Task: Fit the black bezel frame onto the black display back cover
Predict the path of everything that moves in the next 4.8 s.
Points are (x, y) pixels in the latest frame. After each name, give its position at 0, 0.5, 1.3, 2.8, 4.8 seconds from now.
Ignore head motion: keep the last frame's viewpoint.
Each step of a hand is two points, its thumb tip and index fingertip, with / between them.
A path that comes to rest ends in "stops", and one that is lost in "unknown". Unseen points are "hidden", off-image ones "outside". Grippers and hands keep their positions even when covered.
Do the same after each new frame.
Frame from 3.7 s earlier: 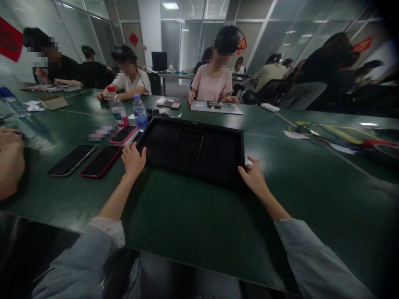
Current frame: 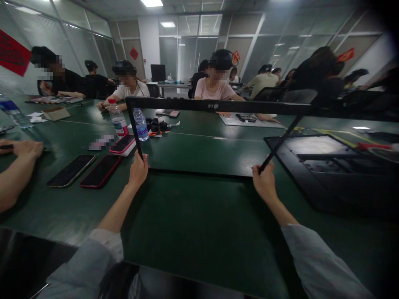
black bezel frame: (209, 140) (196, 157) (196, 158) (195, 158) (205, 135)
left hand: (146, 156)/(142, 149) (146, 162)/(146, 159) (146, 164)/(146, 160) (164, 174)/(160, 163) (163, 162)/(159, 161)
right hand: (254, 167)/(263, 158) (247, 173)/(245, 169) (247, 174)/(245, 169) (245, 171)/(244, 165) unknown

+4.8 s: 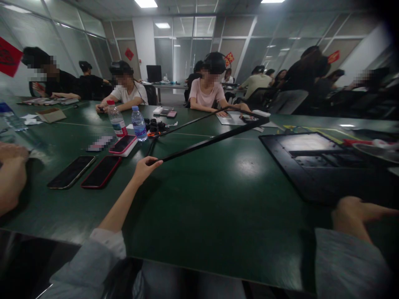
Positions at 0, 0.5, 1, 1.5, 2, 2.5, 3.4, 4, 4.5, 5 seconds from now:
black bezel frame: (203, 135) (202, 118) (210, 114) (210, 131) (202, 148) (198, 152) (193, 154) stops
black display back cover: hidden hidden (235, 150) (199, 153) (199, 153) (199, 153) (195, 154) stops
left hand: (163, 161)/(159, 161) (159, 157)/(156, 157) (160, 157)/(155, 156) (164, 162)/(158, 159) (164, 168)/(160, 164) (165, 173)/(161, 169) (145, 158)/(142, 156) (147, 158)/(142, 157) stops

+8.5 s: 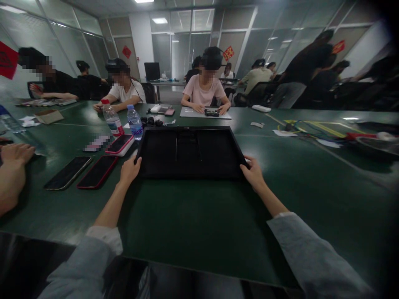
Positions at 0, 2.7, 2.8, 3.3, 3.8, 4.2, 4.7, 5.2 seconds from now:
black bezel frame: (190, 152) (292, 132) (275, 128) (202, 139) (191, 155) stops
black display back cover: (190, 153) (322, 157) stops
left hand: (140, 158)/(139, 157) (143, 157)/(144, 154) (143, 156)/(142, 151) (140, 149)/(142, 150) (143, 158)/(144, 160) (142, 161)/(141, 160) stops
right hand: (240, 164)/(242, 156) (293, 159)/(319, 145) (285, 158)/(315, 145) (249, 156)/(257, 147) (238, 164)/(237, 160) stops

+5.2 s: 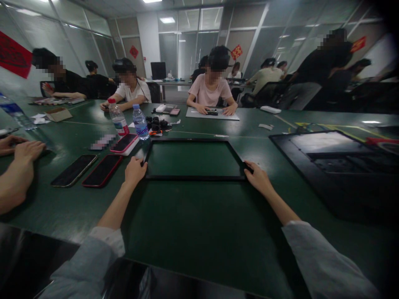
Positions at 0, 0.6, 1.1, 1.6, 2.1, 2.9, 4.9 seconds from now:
black bezel frame: (195, 159) (194, 159) (194, 159) (193, 159) (194, 158) (193, 158) (198, 131)
left hand: (146, 162)/(144, 160) (146, 162)/(144, 160) (146, 162)/(144, 160) (146, 162)/(145, 160) (146, 162)/(145, 161) (147, 162)/(145, 160) (160, 161)/(156, 160)

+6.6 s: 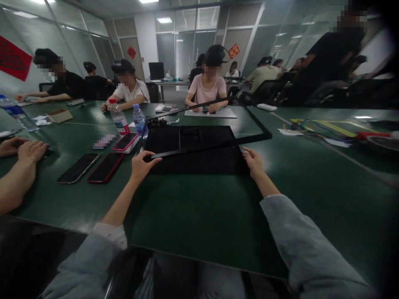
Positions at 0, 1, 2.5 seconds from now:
black bezel frame: (201, 131) (195, 148) (192, 148)
left hand: (161, 158)/(155, 156) (164, 170)/(158, 166) (144, 158)/(142, 154)

